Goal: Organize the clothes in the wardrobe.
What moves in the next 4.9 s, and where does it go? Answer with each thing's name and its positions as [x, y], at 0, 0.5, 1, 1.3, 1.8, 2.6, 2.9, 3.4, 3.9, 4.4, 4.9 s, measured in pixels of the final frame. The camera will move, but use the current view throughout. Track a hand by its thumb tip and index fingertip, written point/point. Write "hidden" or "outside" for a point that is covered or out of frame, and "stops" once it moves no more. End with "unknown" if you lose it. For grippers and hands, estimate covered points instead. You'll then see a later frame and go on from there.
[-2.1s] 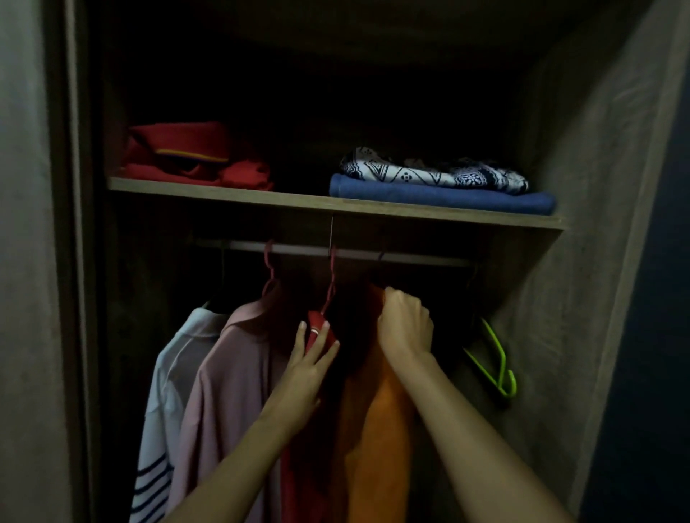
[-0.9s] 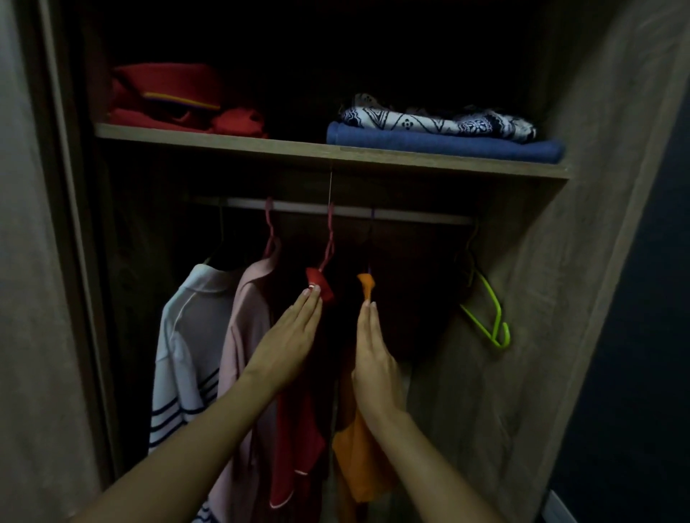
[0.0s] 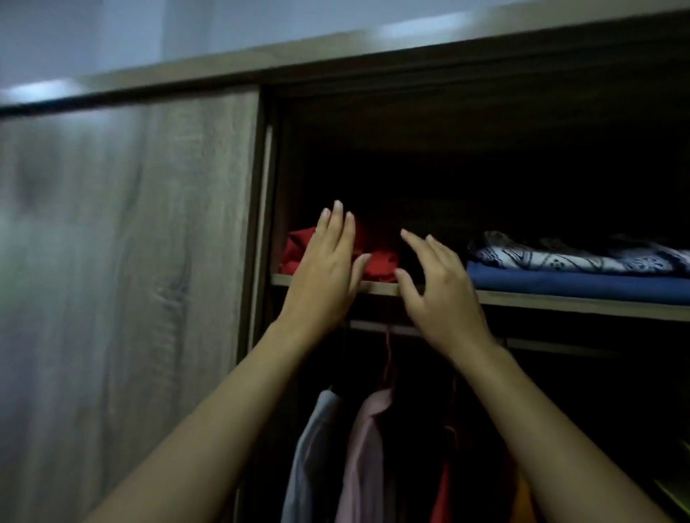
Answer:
red polo shirt with yellow-striped collar: [361, 254] [348, 250] [343, 249] [382, 331] outside outside outside outside outside outside outside
left hand: [367, 254]/[345, 212] [357, 261]/[339, 252] [351, 272]/[362, 254] [401, 331]/[399, 269] [485, 513]/[498, 495] outside outside [449, 513]/outside [408, 519]/[437, 503] outside [375, 505]/[370, 512]
right hand: [398, 272]/[405, 231] [350, 273]/[365, 221] [366, 266]/[368, 259] [416, 336]/[409, 320] outside/[512, 492] outside outside outside outside [600, 519]/[564, 483] outside

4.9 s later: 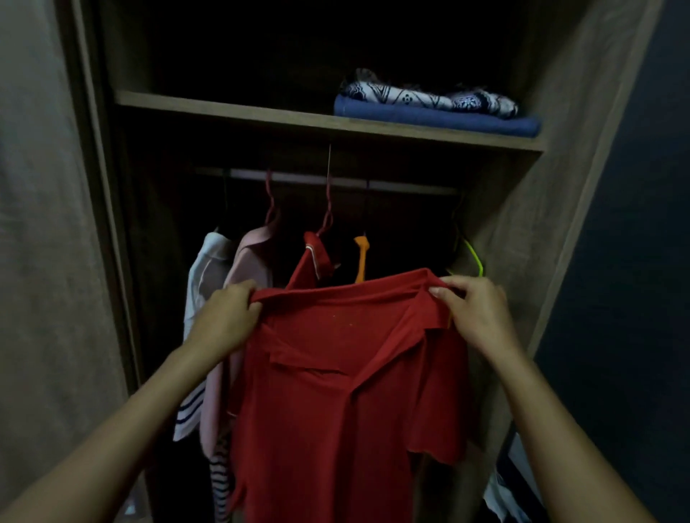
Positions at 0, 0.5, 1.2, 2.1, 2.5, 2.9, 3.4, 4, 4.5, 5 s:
red polo shirt with yellow-striped collar: [340, 399] [325, 383] [294, 364] [289, 430] [268, 480] [273, 504] [282, 504] [301, 493] [289, 486] [289, 484]
lime green plastic hanger: [472, 254] [472, 254] [461, 235] [443, 331] [428, 397] [358, 400] [327, 391] [380, 359] [363, 365] [354, 364]
left hand: [258, 298]/[254, 303] [289, 250]/[284, 263] [308, 256]/[301, 273] [308, 290]/[289, 317] [293, 326]/[266, 347] [306, 341]/[289, 372] [307, 354]/[295, 383] [296, 390]/[294, 383] [285, 386]/[293, 375] [307, 374]/[296, 368]
right hand: [432, 288]/[430, 281] [424, 291]/[423, 283] [448, 265]/[457, 243] [471, 303]/[445, 292] [451, 355]/[417, 350] [366, 364]/[348, 359] [338, 357]/[335, 382] [306, 339]/[317, 360] [383, 330]/[375, 339] [355, 315]/[354, 326]

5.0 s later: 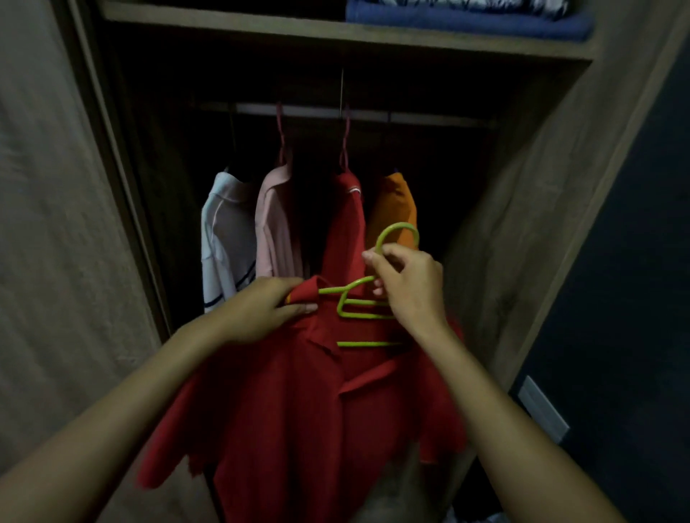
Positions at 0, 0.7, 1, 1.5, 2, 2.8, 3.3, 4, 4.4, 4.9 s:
red polo shirt with yellow-striped collar: [307, 404] [372, 404] [404, 436] [441, 417] [463, 280] [426, 287] [420, 296] stops
lime green plastic hanger: [369, 295] [410, 283] [451, 291] [456, 302] [445, 153] [431, 150] [433, 154] [433, 154] hidden hidden
wooden sliding wardrobe door: [67, 270] [67, 270] [67, 270] [67, 270] [67, 270] [67, 270] [67, 270] [67, 270] [67, 270] outside
left hand: [322, 307]/[311, 304] [375, 324]/[381, 317] [417, 344]/[424, 326] [422, 343]/[432, 318] [427, 202]/[419, 168] [393, 218]/[389, 178] [402, 222]/[396, 178] [399, 239]/[393, 193] [293, 246]/[284, 188] [110, 298]/[104, 240]
right hand: [370, 251]/[369, 262] [385, 317]/[388, 316] [413, 317]/[409, 323] [458, 343]/[452, 345] [467, 187]/[465, 187] [440, 185]/[434, 183] [429, 234]/[444, 190] [434, 252]/[447, 212] [317, 283]/[340, 241] [132, 423]/[160, 369]

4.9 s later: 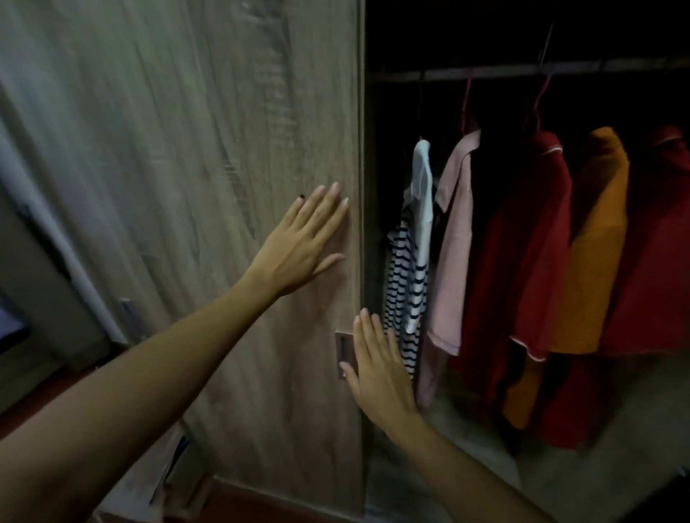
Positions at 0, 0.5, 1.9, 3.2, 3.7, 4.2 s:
wooden sliding wardrobe door: [226, 237] [243, 240] [461, 272] [614, 283] [581, 284] [581, 284]
left hand: [344, 249]/[344, 198] [343, 255]/[340, 207] [613, 278]/[628, 222] outside outside [646, 304]/[618, 241]
right hand: [344, 362]/[362, 320] [315, 363]/[343, 329] [492, 359]/[543, 364] [609, 391]/outside [621, 408]/outside outside

